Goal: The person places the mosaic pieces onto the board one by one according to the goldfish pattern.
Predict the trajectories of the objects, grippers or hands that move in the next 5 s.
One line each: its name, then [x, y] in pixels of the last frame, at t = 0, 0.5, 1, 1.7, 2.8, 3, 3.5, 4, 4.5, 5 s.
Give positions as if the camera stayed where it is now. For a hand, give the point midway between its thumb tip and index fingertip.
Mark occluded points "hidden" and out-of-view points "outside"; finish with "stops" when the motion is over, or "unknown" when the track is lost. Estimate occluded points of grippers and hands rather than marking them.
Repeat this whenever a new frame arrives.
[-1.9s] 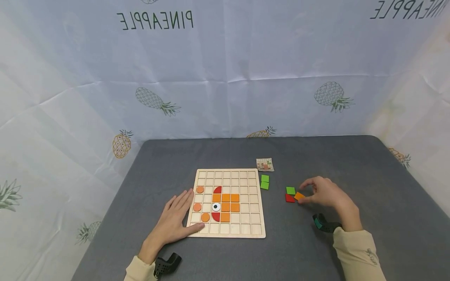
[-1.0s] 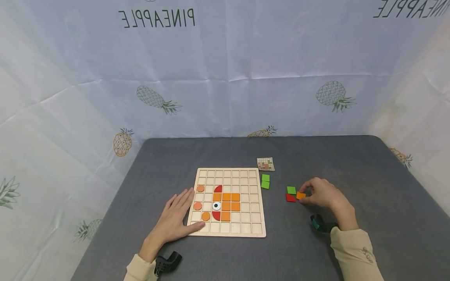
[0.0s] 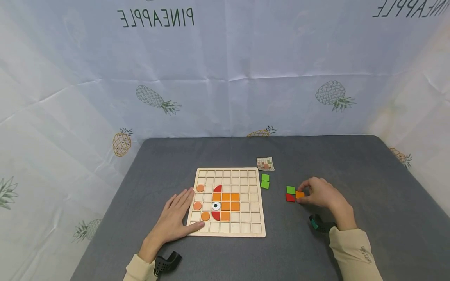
orange square tile: [300, 195] [300, 195] [297, 192] [273, 193] [236, 211] [235, 215] stops
right hand: [301, 201] [301, 200] [297, 198] [271, 199] [233, 217] [233, 220] stops

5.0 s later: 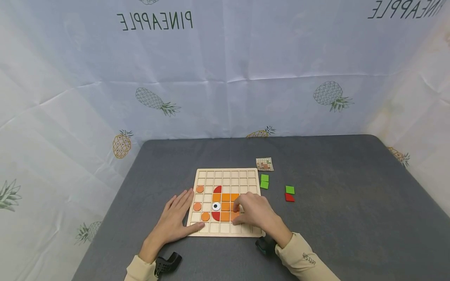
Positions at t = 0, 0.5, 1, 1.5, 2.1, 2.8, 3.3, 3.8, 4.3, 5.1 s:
red quarter-circle tile: [290, 197] [290, 197] [290, 197] [290, 197] [290, 197] [290, 197] [290, 197] [289, 198] [284, 197] [278, 199]
right hand: [233, 222] [233, 223] [234, 224] [233, 223] [237, 217] [268, 198] [287, 195] [291, 200] [285, 200] [277, 202]

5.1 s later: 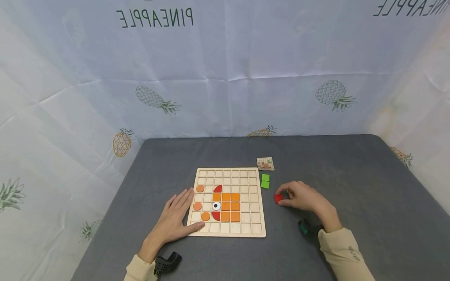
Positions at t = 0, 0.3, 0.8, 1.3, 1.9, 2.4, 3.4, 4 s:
red quarter-circle tile: [279, 199] [275, 199] [271, 199] [270, 199] [265, 201] [260, 203] [250, 212] [246, 215]
right hand: [278, 203] [275, 203] [270, 203] [268, 203] [264, 205] [259, 209] [248, 218] [245, 219]

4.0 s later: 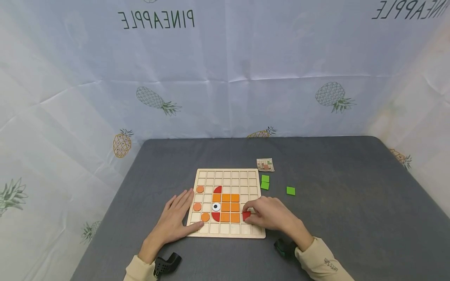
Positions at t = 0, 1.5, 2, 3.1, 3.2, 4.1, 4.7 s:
green square tile: [264, 186] [264, 186] [264, 186] [264, 188] [264, 187] [251, 178] [248, 184]
right hand: [245, 220] [244, 219] [257, 201] [267, 193] [267, 192] [253, 181] [247, 187]

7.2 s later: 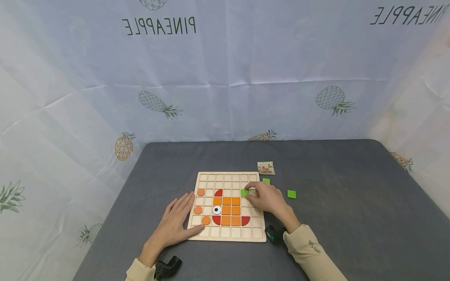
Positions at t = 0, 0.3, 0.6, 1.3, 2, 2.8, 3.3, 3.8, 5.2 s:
green square tile: [266, 181] [266, 181] [266, 181] [266, 181] [266, 181] [266, 182] [266, 183] [267, 183] [256, 188]
right hand: [245, 196] [245, 195] [245, 195] [256, 185] [266, 180] [266, 182] [266, 185] [266, 185] [255, 193]

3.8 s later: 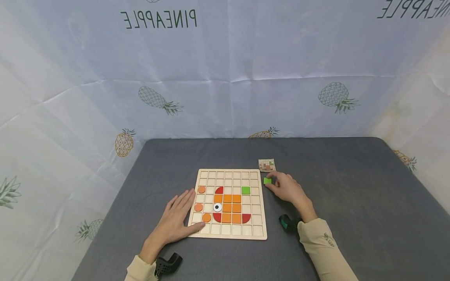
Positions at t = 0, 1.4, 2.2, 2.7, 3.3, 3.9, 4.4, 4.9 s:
green square tile: [268, 181] [257, 186] [256, 189] stops
right hand: [267, 183] [256, 191] [255, 192] [255, 193] [253, 195] [256, 192] [272, 185] [288, 186]

